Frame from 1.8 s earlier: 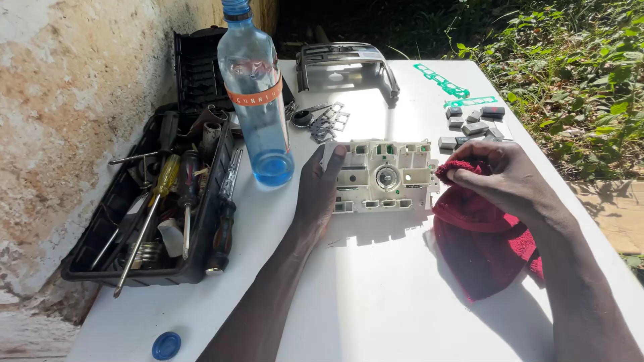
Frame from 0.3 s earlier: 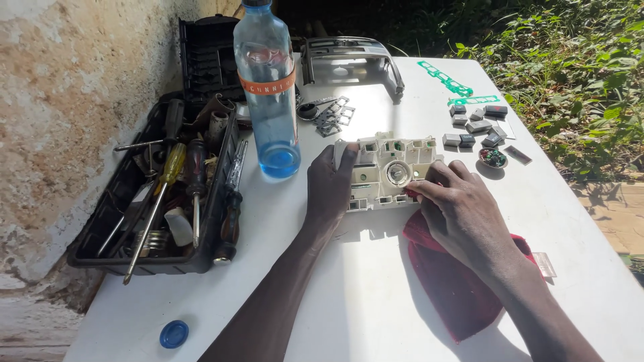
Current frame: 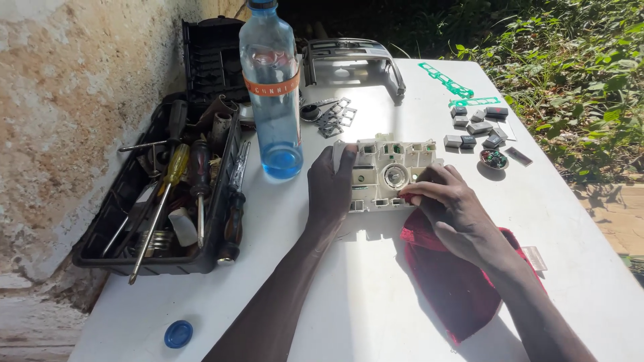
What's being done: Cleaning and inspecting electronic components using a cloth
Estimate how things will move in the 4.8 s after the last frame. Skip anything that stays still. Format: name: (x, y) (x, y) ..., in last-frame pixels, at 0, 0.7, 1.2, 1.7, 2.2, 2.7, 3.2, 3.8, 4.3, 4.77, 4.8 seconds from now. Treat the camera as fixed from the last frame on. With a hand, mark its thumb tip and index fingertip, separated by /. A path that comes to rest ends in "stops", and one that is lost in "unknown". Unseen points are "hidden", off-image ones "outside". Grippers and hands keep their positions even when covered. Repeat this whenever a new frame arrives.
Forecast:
red cleaning cloth: (453, 274) (472, 278) (469, 283) (466, 287) (468, 287) (467, 277) (467, 280) (454, 261) (450, 253) (455, 243) (457, 244)
right hand: (416, 197)/(398, 197) (437, 206)/(429, 194) (447, 205)/(441, 199) (448, 208)/(432, 186) (443, 211)/(428, 190) (460, 199)/(457, 185) (437, 210)/(430, 198) (433, 194)/(427, 174) (442, 188)/(414, 180) (454, 179)/(434, 169) (451, 181)/(432, 172)

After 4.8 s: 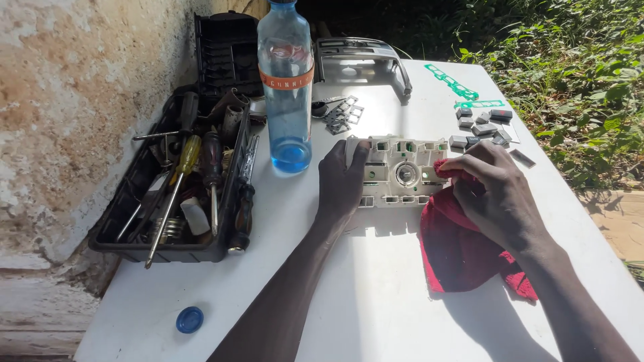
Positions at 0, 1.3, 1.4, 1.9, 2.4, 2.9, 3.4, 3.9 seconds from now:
red cleaning cloth: (463, 241) (472, 258) (452, 275) (402, 293) (386, 291) (399, 293) (414, 301) (422, 288)
left hand: (364, 141)/(360, 163) (356, 138)/(351, 165) (356, 138)/(352, 164) (352, 140)/(361, 159) (346, 140)/(358, 157) (343, 138)/(356, 158) stops
right hand: (459, 180)/(440, 170) (464, 189)/(448, 170) (438, 199)/(421, 180) (381, 206)/(381, 194) (368, 214)/(357, 199) (386, 212)/(375, 190) (405, 228)/(393, 212) (401, 213)/(384, 199)

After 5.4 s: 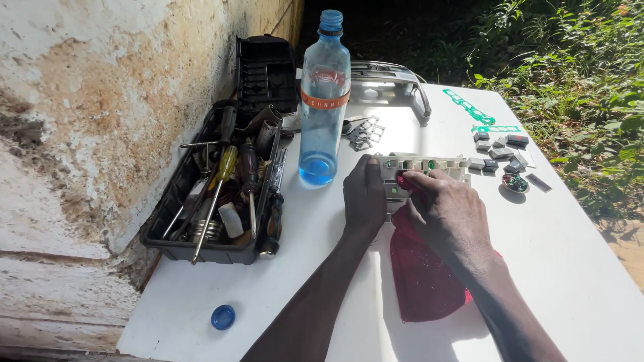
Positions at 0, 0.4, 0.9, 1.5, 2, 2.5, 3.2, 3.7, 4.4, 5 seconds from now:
white plastic control panel assembly: (423, 168) (428, 168) (425, 169) (422, 170) (428, 170) (425, 170) (419, 167) (416, 180) (428, 153) (425, 145)
red cleaning cloth: (423, 269) (416, 270) (413, 272) (426, 282) (411, 273) (417, 274) (401, 273) (458, 242) (456, 239) (429, 236)
left hand: (372, 160)/(384, 172) (374, 160)/(385, 175) (371, 161)/(383, 171) (371, 159)/(382, 174) (374, 159)/(385, 170) (371, 159)/(384, 173) (366, 164)/(384, 171) (410, 165)/(399, 170) (415, 182)/(408, 162) (423, 176)/(415, 158)
right hand: (414, 199)/(403, 182) (401, 197)/(386, 177) (408, 204)/(394, 193) (415, 199)/(410, 188) (398, 200)/(389, 179) (405, 198)/(395, 175) (388, 193)/(376, 173) (453, 175)/(442, 173) (430, 184)/(415, 169) (409, 177)/(398, 162)

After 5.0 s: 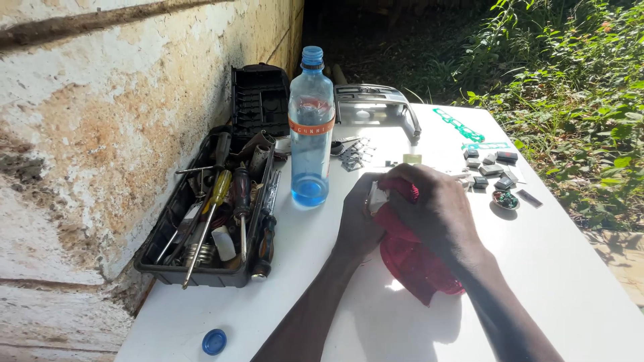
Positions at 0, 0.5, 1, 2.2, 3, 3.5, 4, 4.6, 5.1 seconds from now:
white plastic control panel assembly: (410, 163) (417, 158) (415, 160) (387, 191) (418, 198) (416, 199) (414, 201) (409, 197) (407, 199)
red cleaning cloth: (416, 251) (423, 252) (423, 249) (424, 255) (476, 240) (467, 240) (467, 247) (443, 268) (431, 281)
left hand: (409, 193)/(400, 175) (402, 200)/(398, 187) (402, 194)/(400, 181) (407, 201)/(401, 184) (405, 198)/(395, 193) (405, 200)/(395, 195) (404, 199)/(392, 195) (393, 188)/(383, 184) (393, 185)/(383, 180)
right hand: (394, 193)/(383, 179) (384, 192)/(377, 186) (400, 194)/(386, 183) (407, 186)/(397, 171) (459, 180)/(453, 172) (445, 183)/(446, 179) (448, 198)/(438, 181) (430, 229)/(418, 211) (412, 234)/(404, 220)

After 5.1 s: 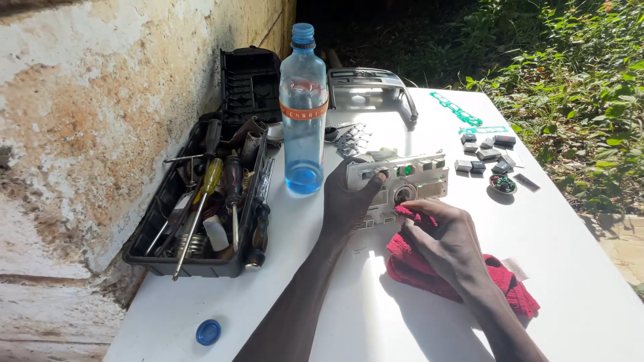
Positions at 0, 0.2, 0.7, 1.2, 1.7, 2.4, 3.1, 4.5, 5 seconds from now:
red cleaning cloth: (425, 269) (420, 268) (402, 264) (454, 252) (447, 257) (443, 263) (435, 258) (434, 262) (420, 274)
right hand: (405, 223)/(397, 208) (402, 227)/(395, 209) (389, 212)/(390, 211) (450, 206)/(442, 191) (443, 201)/(447, 195) (433, 214)/(433, 195) (449, 211)/(443, 209) (445, 195)/(446, 179) (418, 210)/(413, 184)

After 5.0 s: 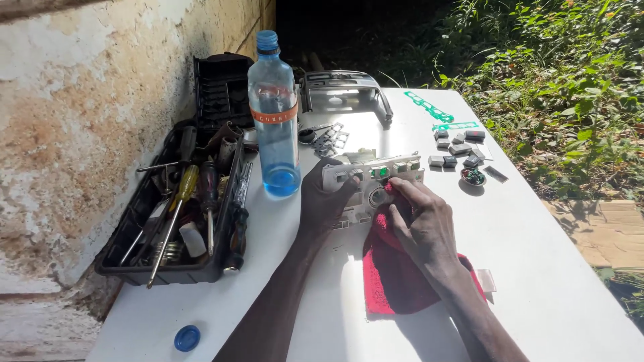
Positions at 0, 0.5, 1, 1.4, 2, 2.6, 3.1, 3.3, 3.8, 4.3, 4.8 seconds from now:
white plastic control panel assembly: (373, 188) (372, 187) (373, 184) (370, 183) (377, 173) (372, 176) (375, 177) (373, 175) (375, 184) stops
red cleaning cloth: (396, 266) (408, 265) (386, 261) (378, 260) (355, 262) (353, 274) (379, 277) (370, 277) (397, 280) (373, 306) (356, 309)
left hand: (357, 177)/(347, 171) (358, 178)/(347, 171) (359, 178)/(349, 172) (357, 179)/(349, 173) (355, 173)/(350, 172) (338, 171)/(347, 170) (335, 168)/(343, 172) (345, 167)/(345, 172) stops
right hand: (392, 206)/(386, 181) (400, 199)/(393, 181) (390, 198)/(392, 179) (386, 199)/(381, 183) (358, 199)/(361, 190) (351, 206)/(342, 195) (363, 202)/(356, 187) (354, 203)/(352, 186) (373, 208)/(364, 196) (349, 228)/(351, 225) (353, 238)/(357, 241)

